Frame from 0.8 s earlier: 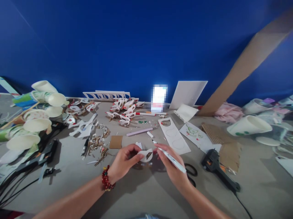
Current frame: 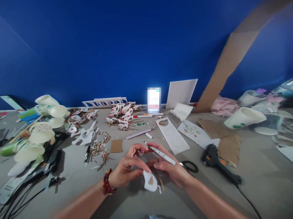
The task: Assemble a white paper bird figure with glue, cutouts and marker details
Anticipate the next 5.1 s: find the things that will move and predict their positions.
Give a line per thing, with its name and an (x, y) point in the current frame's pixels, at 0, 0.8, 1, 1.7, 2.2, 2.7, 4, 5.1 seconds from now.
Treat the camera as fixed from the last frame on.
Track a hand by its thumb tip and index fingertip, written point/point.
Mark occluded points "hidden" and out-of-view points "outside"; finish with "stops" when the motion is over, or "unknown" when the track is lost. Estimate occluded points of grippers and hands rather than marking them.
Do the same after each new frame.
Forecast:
white paper bird figure: (151, 181) (149, 160) (149, 157) (149, 155) stops
white acrylic marker: (161, 155) (166, 148) (169, 149) (169, 150) (173, 170) (170, 169) stops
left hand: (146, 173)/(150, 173) (141, 164)/(144, 153) (144, 165)/(145, 156) (143, 160)/(145, 154) stops
right hand: (156, 165)/(149, 144) (157, 154)/(157, 139) (157, 151)/(159, 137) (157, 150)/(159, 139) (160, 163)/(156, 158) (158, 165)/(152, 164) stops

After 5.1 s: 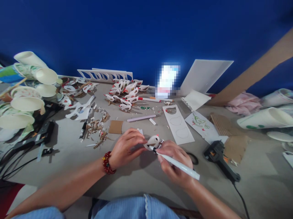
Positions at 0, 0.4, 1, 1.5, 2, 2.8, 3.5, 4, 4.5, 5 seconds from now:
white acrylic marker: (176, 164) (177, 163) (179, 163) (180, 163) (179, 162) (181, 162) (183, 160) (183, 161) (185, 158) (184, 158)
right hand: (161, 155)/(157, 154) (162, 156)/(158, 154) (164, 156)/(159, 155) (165, 156)/(160, 154) (165, 156)/(160, 154) (166, 155)/(163, 153) (167, 154)/(163, 152) (167, 153)/(164, 152) (168, 153)/(165, 150) (169, 152)/(165, 149)

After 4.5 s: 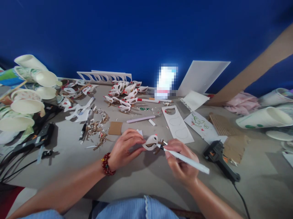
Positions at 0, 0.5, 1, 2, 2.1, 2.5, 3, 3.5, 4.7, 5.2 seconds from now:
white acrylic marker: (184, 159) (183, 158) (179, 167) (177, 167) (177, 167) (179, 165) (181, 165) (180, 165) (184, 163) (184, 163)
right hand: (167, 153)/(164, 151) (168, 153)/(165, 149) (163, 159)/(159, 156) (162, 159)/(158, 156) (162, 159)/(159, 156) (163, 157)/(159, 155) (165, 157)/(161, 154) (166, 157)/(161, 154) (167, 155)/(164, 152) (167, 155)/(164, 153)

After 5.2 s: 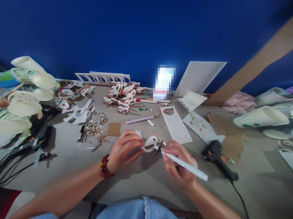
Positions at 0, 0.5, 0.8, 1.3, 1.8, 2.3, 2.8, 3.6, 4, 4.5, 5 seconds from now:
white paper bird figure: (150, 144) (150, 144) (150, 144) (151, 144) (150, 145) (151, 144) (150, 144) (149, 141) (151, 144) (156, 157) (162, 162)
white acrylic marker: (182, 164) (184, 162) (185, 162) (178, 168) (178, 167) (179, 166) (181, 165) (190, 159) (190, 149) (189, 144) (189, 143)
left hand: (144, 150)/(145, 146) (143, 151)/(145, 145) (143, 150)/(145, 146) (144, 150)/(147, 146) (144, 151)/(146, 146) (144, 151)/(145, 146) (144, 150)/(145, 146) (141, 146)/(142, 141) (141, 146)/(143, 141) (144, 152)/(146, 146) (143, 139)/(145, 136)
right hand: (165, 156)/(163, 153) (166, 156)/(163, 153) (167, 155)/(164, 152) (162, 159)/(158, 156) (163, 159)/(159, 157) (164, 157)/(159, 155) (165, 157)/(160, 155) (173, 151)/(171, 145) (180, 141)/(181, 131) (181, 139)/(182, 127) (186, 137)/(176, 133)

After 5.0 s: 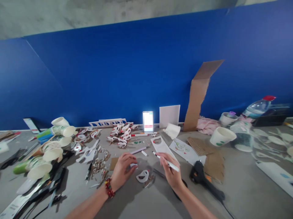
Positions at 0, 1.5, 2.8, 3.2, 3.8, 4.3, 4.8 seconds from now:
white paper bird figure: (143, 177) (143, 177) (143, 177) (144, 169) (138, 168) (142, 160) (141, 164)
white acrylic marker: (168, 162) (171, 165) (143, 154) stops
white marker cap: (144, 153) (151, 166) (131, 156) stops
left hand: (137, 165)/(139, 163) (158, 165)/(157, 168) (141, 179)/(141, 173) (140, 173)/(142, 166) (139, 173)/(141, 163) (135, 166)/(138, 160) (136, 167)/(137, 167)
right hand: (162, 158)/(157, 156) (164, 158)/(164, 167) (161, 155)/(158, 154) (151, 162)/(148, 162) (141, 164)/(140, 165) (149, 159)/(152, 161) (147, 162)/(150, 165)

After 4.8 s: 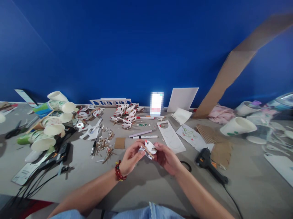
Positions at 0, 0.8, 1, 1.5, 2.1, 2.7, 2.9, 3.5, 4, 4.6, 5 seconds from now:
left hand: (144, 151)/(145, 151) (143, 150)/(144, 151) (144, 151)/(145, 149) (146, 154)/(150, 153) (146, 152)/(149, 151) (148, 155)/(151, 155) (147, 154)/(149, 150) (146, 152)/(150, 148) (147, 152)/(149, 151) (147, 152)/(148, 153) (147, 150)/(148, 147)
right hand: (155, 147)/(158, 149) (155, 147)/(157, 149) (156, 146)/(158, 148) (155, 146)/(157, 149) (155, 146)/(157, 148) (154, 147)/(156, 149) (155, 146)/(156, 149) (155, 146)/(156, 149) (154, 148)/(155, 150) (153, 148)/(154, 152) (152, 152)/(154, 156)

